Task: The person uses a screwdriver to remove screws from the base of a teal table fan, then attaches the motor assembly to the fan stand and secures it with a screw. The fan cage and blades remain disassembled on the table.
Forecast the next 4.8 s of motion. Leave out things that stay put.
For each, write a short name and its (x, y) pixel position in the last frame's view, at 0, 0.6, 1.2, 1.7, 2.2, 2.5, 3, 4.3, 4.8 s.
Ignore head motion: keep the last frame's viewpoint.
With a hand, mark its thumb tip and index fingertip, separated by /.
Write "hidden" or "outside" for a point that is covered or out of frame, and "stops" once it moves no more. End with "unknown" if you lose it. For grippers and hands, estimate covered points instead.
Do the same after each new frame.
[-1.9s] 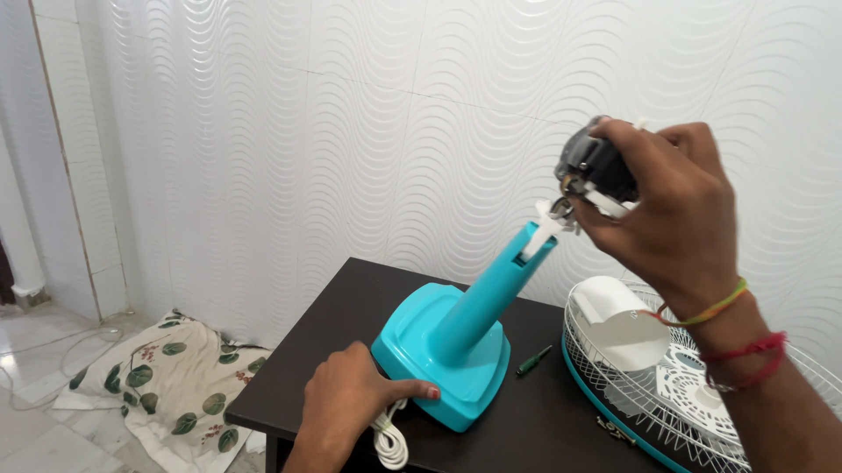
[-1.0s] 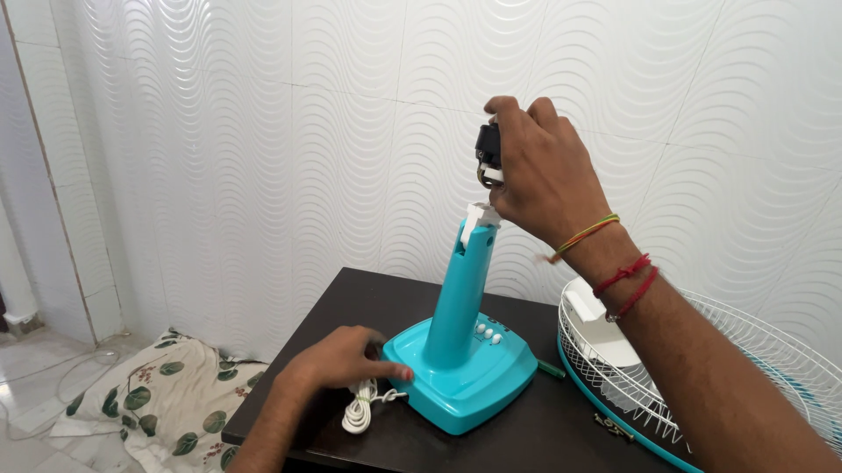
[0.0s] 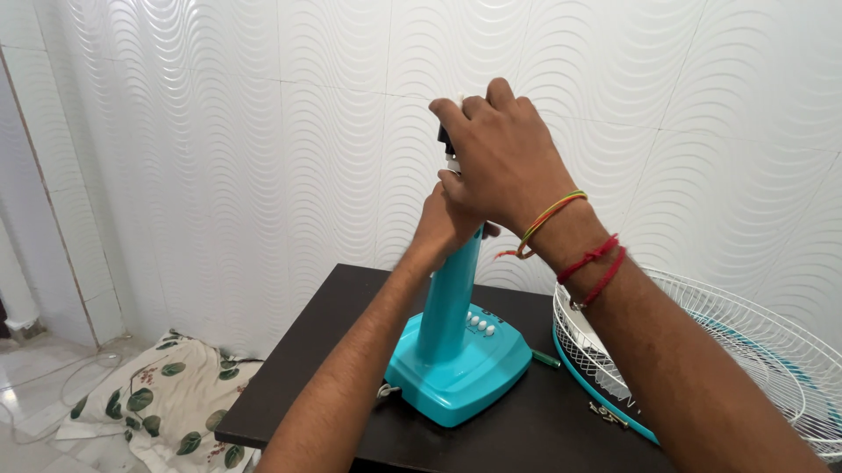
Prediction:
grey fan motor assembly: (450, 138) (491, 139) (489, 137) (484, 137) (492, 139) (493, 140) (492, 140) (492, 139) (477, 140)
long metal bolt: (609, 415) (609, 415) (609, 415) (609, 415) (614, 430) hidden hidden (611, 432) (615, 444)
left hand: (498, 197)/(491, 206) (522, 199)/(500, 211) (521, 200)/(501, 211) (521, 202)/(499, 212) (523, 204)/(501, 212) (522, 204)/(500, 214) (523, 204)/(502, 213) (525, 200)/(500, 213) (510, 197)/(495, 211)
right hand: (445, 177)/(442, 105) (561, 357)/(564, 349) (629, 438)/(635, 425) (625, 439)/(632, 423) (616, 439)/(623, 427) (602, 432)/(604, 425) (610, 428)/(604, 417) (617, 441)/(628, 441) (628, 452)/(632, 451)

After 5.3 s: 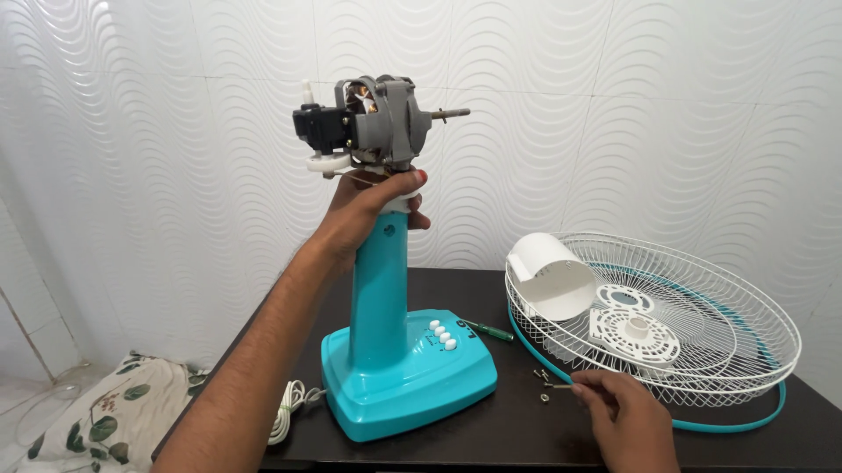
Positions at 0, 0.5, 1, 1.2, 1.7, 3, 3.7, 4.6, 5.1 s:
long metal bolt: (560, 386) (483, 337) (416, 253) (402, 241) (387, 230) (382, 232) (387, 232) (394, 236) (395, 233)
right hand: (577, 388)/(578, 378) (496, 351)/(495, 337) (428, 271)/(425, 250) (413, 260)/(411, 240) (396, 242)/(394, 226) (384, 239)/(386, 229) (392, 242)/(393, 231) (400, 257)/(402, 240) (399, 249)/(402, 234)

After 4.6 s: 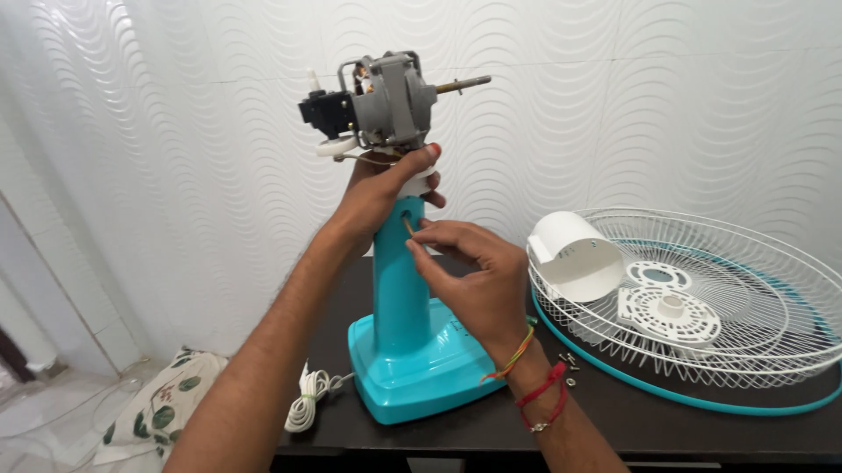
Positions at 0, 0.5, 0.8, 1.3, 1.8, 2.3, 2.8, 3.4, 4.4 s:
grey fan motor assembly: (384, 101) (392, 106) (389, 108) (391, 106) (394, 108) (392, 109) (396, 110) (402, 111) (459, 132)
left hand: (435, 154)/(433, 162) (439, 160)/(437, 169) (437, 158)/(434, 169) (436, 160)/(432, 169) (435, 160)/(437, 167) (435, 160)/(438, 165) (439, 163)/(438, 171) (440, 172)/(446, 162) (405, 166)/(427, 186)
right hand: (416, 249)/(418, 230) (415, 241)/(417, 225) (414, 234)/(416, 219) (407, 219)/(409, 205) (417, 220)/(420, 210) (411, 214)/(405, 219) (420, 225)/(407, 219) (492, 135)/(495, 124) (534, 180)/(526, 179)

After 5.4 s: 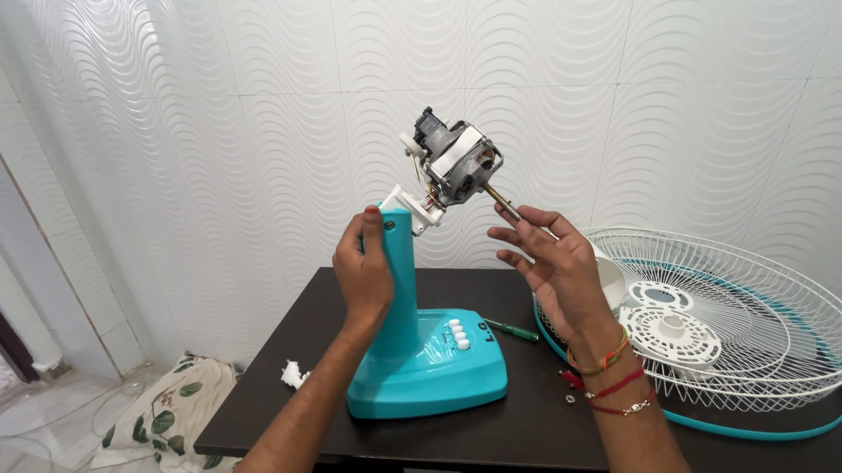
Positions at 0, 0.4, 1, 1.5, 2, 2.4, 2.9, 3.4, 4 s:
teal fan stand with base: (397, 334) (386, 330) (398, 330) (403, 336) (398, 334) (376, 377) (373, 406) (421, 337) (426, 336)
grey fan motor assembly: (457, 160) (454, 163) (461, 164) (460, 164) (467, 179) (441, 185) (433, 189) (430, 188) (402, 177)
long metal bolt: (389, 225) (372, 221) (379, 215) (378, 217) hidden hidden hidden hidden hidden
left hand: (370, 210)/(392, 236) (350, 204)/(389, 227) (371, 217)/(370, 202) (419, 222)/(376, 193) (433, 224)/(398, 188) (416, 246)/(418, 215) (424, 260)/(436, 237) (443, 229)/(422, 209) (452, 236)/(446, 229)
right hand: (527, 227)/(519, 213) (508, 242)/(498, 230) (503, 253)/(493, 235) (489, 238)/(477, 216) (431, 275)/(433, 238) (356, 286)/(383, 237) (339, 305)/(377, 245) (405, 282)/(442, 199) (404, 242)/(401, 137)

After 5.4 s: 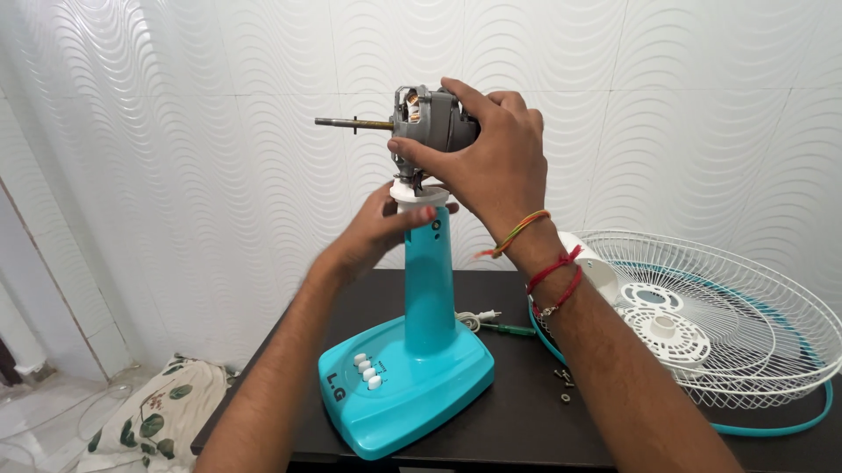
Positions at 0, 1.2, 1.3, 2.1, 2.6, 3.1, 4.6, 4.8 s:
small metal nut: (566, 397) (566, 397) (566, 397) (553, 388) (446, 254) (434, 232) (443, 232) (447, 234)
left hand: (434, 220)/(437, 184) (455, 180)/(454, 174) (455, 181)/(456, 175) (454, 181)/(454, 175) (457, 183)/(461, 177) (458, 184)/(463, 177) stops
right hand: (394, 155)/(448, 90) (574, 395)/(578, 385) (572, 401)/(577, 391) (554, 391)/(558, 388) (455, 253)/(465, 241) (437, 238)/(449, 226) (448, 240)/(454, 228) (450, 238)/(456, 227)

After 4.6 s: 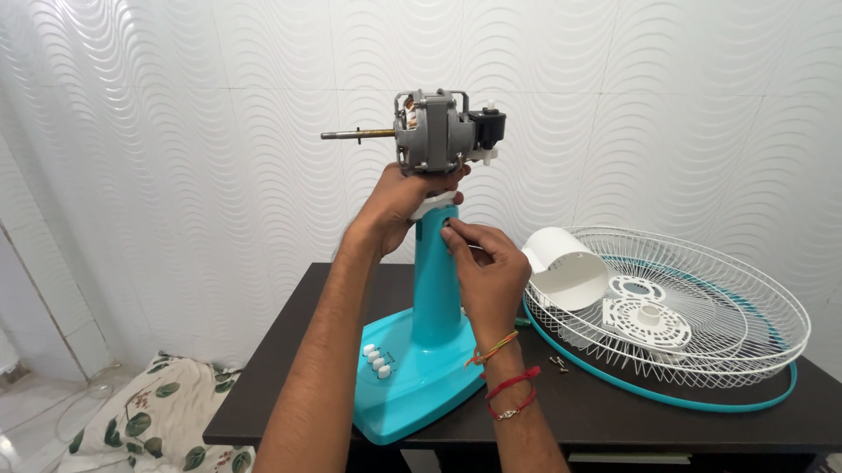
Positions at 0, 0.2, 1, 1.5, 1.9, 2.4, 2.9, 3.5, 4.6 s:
grey fan motor assembly: (438, 131) (441, 132) (460, 131) (464, 130) (464, 130) (465, 130) (461, 129) (462, 129) (454, 129)
small metal nut: (446, 223) (449, 224) (464, 228) stops
left hand: (459, 177)/(463, 170) (462, 177)/(465, 170) (479, 184)/(484, 173) (482, 184)/(489, 172) (483, 184)/(487, 175) (483, 186)/(490, 175) (482, 185)/(487, 174) stops
right hand: (446, 232)/(452, 220) (448, 231)/(454, 220) (465, 233)/(468, 226) (468, 230)/(472, 223) (467, 234)/(471, 225) (468, 227)/(473, 227) (467, 229)/(472, 231) (472, 247)/(473, 224) (485, 261)/(466, 258)

